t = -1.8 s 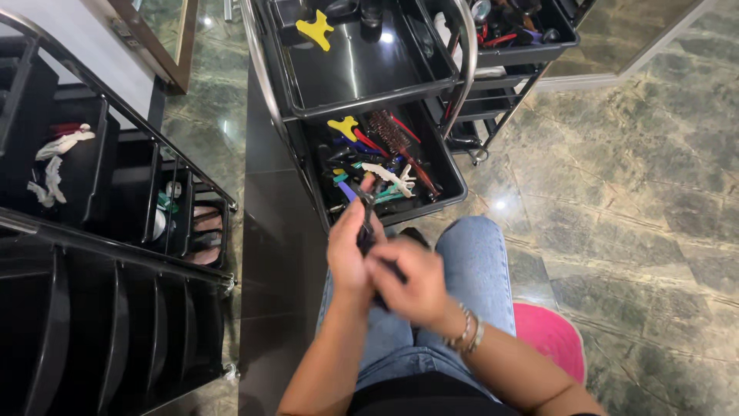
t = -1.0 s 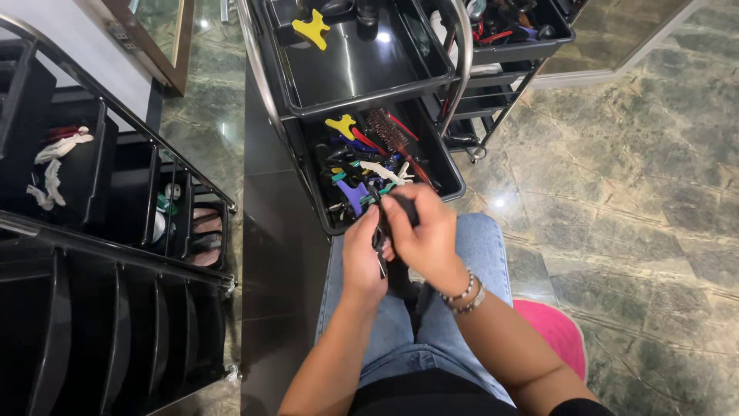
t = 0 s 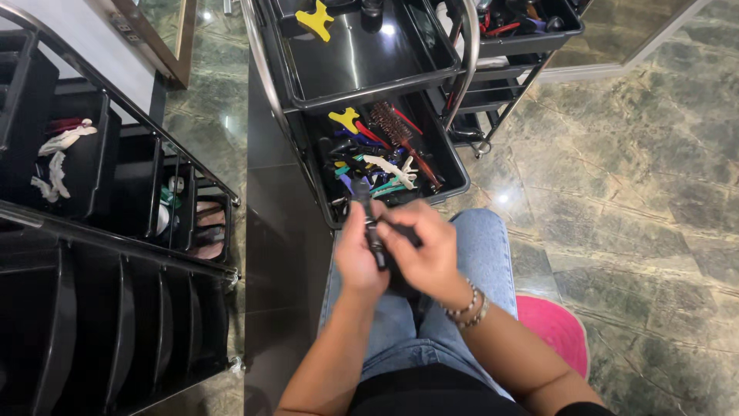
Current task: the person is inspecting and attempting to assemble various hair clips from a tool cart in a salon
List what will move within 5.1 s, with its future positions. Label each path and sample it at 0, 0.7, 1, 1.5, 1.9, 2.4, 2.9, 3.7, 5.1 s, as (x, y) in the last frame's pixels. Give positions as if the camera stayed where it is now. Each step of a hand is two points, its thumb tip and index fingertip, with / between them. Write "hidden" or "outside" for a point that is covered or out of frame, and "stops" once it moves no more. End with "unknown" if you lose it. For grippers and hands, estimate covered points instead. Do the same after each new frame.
black hair clip: (371, 228) (363, 215) (377, 221) (398, 232) (389, 249) (388, 245) (396, 245) (376, 230) (388, 245)
black cloth: (403, 263) (391, 268) (401, 266) (419, 249) (411, 260) (411, 263) (417, 247) (396, 264) (403, 256)
left hand: (351, 208)/(374, 219) (353, 205)/(371, 206) (364, 211)/(376, 212) (389, 225)/(395, 223) (388, 220)/(390, 219) (392, 223)/(397, 199) (384, 224)/(389, 199) (360, 203)/(367, 183) (384, 208)/(394, 191)
right hand: (380, 242)/(383, 236) (377, 267)/(377, 254) (385, 249)/(385, 239) (402, 219)/(405, 214) (396, 235)/(397, 230) (400, 224)/(403, 222) (401, 219)/(404, 218) (381, 246)/(385, 236) (395, 222)/(399, 218)

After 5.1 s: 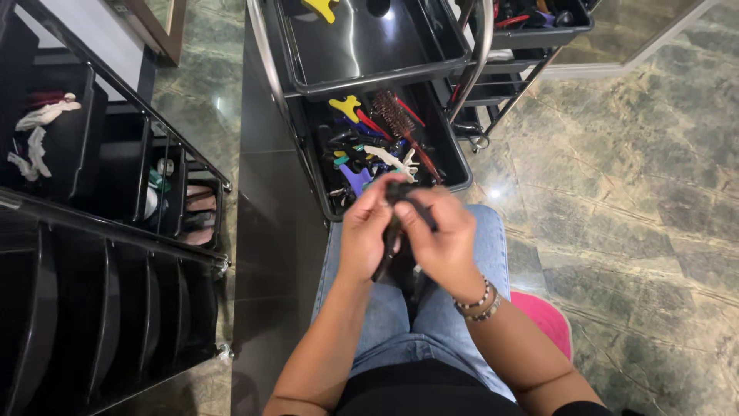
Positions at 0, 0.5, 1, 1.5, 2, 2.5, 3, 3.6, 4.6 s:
black cloth: (406, 248) (402, 249) (397, 245) (402, 225) (397, 223) (396, 231) (398, 240) (410, 235) (588, 276)
left hand: (388, 199)/(398, 181) (382, 196)/(390, 177) (371, 190)/(382, 172) (375, 191)/(387, 183) (379, 192)/(391, 176) (357, 196)/(394, 186) (356, 198)/(412, 190) (360, 206)/(414, 196) (419, 217)/(423, 170)
right hand: (400, 213)/(404, 210) (385, 226)/(392, 220) (382, 222)/(390, 217) (391, 201)/(398, 199) (389, 201)/(393, 197) (380, 211)/(389, 207) (386, 217)/(395, 211) (400, 205)/(407, 204) (727, 299)/outside

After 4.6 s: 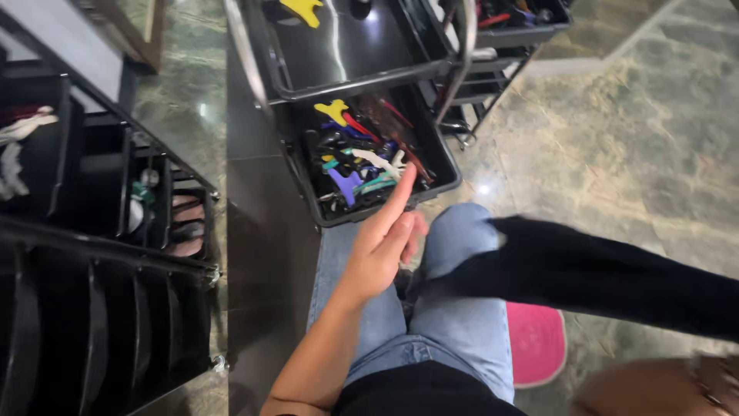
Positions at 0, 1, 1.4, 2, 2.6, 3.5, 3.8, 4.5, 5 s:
black hair clip: hidden (473, 237) (479, 249) (470, 246) (460, 243) (437, 243) (434, 253) (439, 228) (437, 233)
black cloth: (577, 272) (509, 291) (508, 297) (489, 298) (486, 298) (498, 293) (504, 289) (494, 291) (504, 283)
left hand: (408, 224)/(411, 176) (456, 237)/(478, 218) (467, 251)/(494, 233) (457, 233)/(476, 224) (444, 244)/(477, 234) (436, 257)/(432, 250) (438, 264)/(432, 263) (432, 239)/(436, 221) (442, 253)/(438, 234)
right hand: (711, 289)/(722, 271) (473, 253)/(474, 248) (477, 266)/(478, 259) (458, 251)/(461, 259) (452, 264)/(458, 259) (459, 250)/(457, 236) (440, 286)/(446, 273) (436, 254)/(435, 246) (425, 272)/(429, 266)

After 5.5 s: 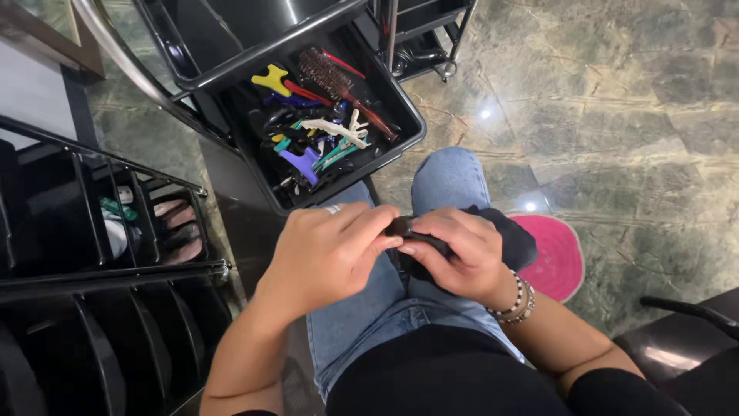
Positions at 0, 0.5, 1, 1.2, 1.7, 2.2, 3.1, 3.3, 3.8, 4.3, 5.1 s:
black hair clip: (397, 228) (401, 234) (400, 259) (397, 267) (398, 251) (376, 229) (407, 252) (410, 243) (397, 260) (386, 230) (368, 223)
black cloth: (476, 243) (472, 253) (479, 242) (480, 239) (475, 247) (475, 249) (483, 246) (483, 247) (487, 244) (480, 243) (455, 242)
left hand: (400, 239)/(399, 221) (402, 247)/(404, 231) (406, 271)/(399, 263) (402, 282)/(405, 278) (405, 270)/(408, 274) (381, 241)/(382, 238) (400, 248)/(395, 275) (403, 241)/(411, 267) (391, 225)/(414, 239) (374, 210)/(398, 216) (385, 213)/(385, 216)
right hand: (406, 250)/(412, 238) (415, 247)/(421, 235) (405, 285)/(418, 278) (411, 310)/(421, 293) (417, 278)/(416, 277) (393, 248)/(396, 238) (401, 246)/(395, 240) (410, 226)/(402, 228) (400, 228)/(395, 210) (415, 190)/(411, 183) (412, 192)/(419, 188)

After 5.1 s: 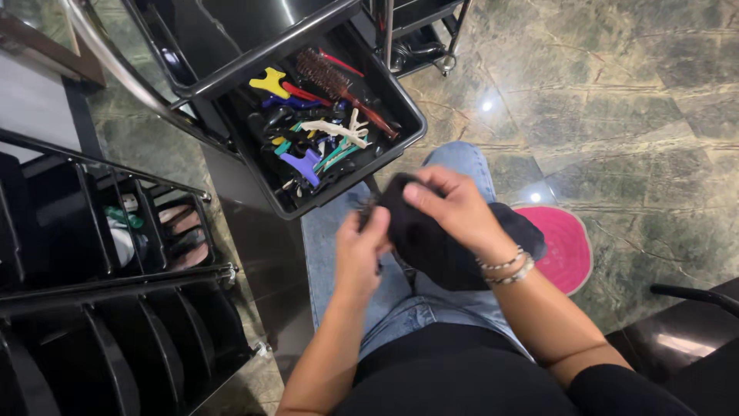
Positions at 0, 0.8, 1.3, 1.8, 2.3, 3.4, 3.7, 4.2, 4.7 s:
black hair clip: (368, 225) (358, 215) (377, 220) (377, 221) (357, 206) (346, 209) (353, 207) (363, 210) (364, 214)
black cloth: (456, 243) (477, 238) stops
left hand: (385, 215)/(385, 218) (345, 197)/(369, 198) (365, 207)/(386, 224) (366, 204)/(381, 221) (348, 190)/(369, 175) (337, 193)/(357, 168) (349, 194)/(345, 165) (356, 194)/(355, 170) (360, 198)/(361, 176)
right hand: (411, 193)/(418, 189) (381, 248)/(365, 223) (393, 235)/(378, 192) (396, 230)/(377, 186) (387, 269)/(356, 235) (378, 269)/(353, 245) (388, 256)/(361, 231) (392, 240)/(367, 214) (393, 234)/(370, 205)

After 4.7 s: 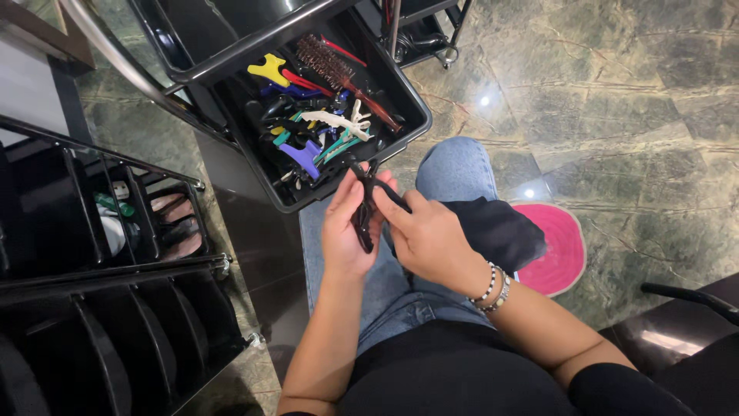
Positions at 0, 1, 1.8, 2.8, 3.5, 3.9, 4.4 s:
black hair clip: (365, 208) (354, 196) (358, 189) (355, 190) (357, 192) (378, 182) (381, 224)
left hand: (362, 192)/(363, 169) (349, 184)/(352, 160) (350, 186)/(354, 162) (349, 185)/(360, 180) (351, 179)/(347, 156) (381, 202)/(379, 174) (390, 232)/(401, 230)
right hand: (394, 229)/(371, 199) (374, 254)/(353, 219) (374, 245)/(361, 217) (371, 237)/(365, 209) (376, 235)/(367, 210) (390, 198)/(384, 175) (390, 215)/(393, 202)

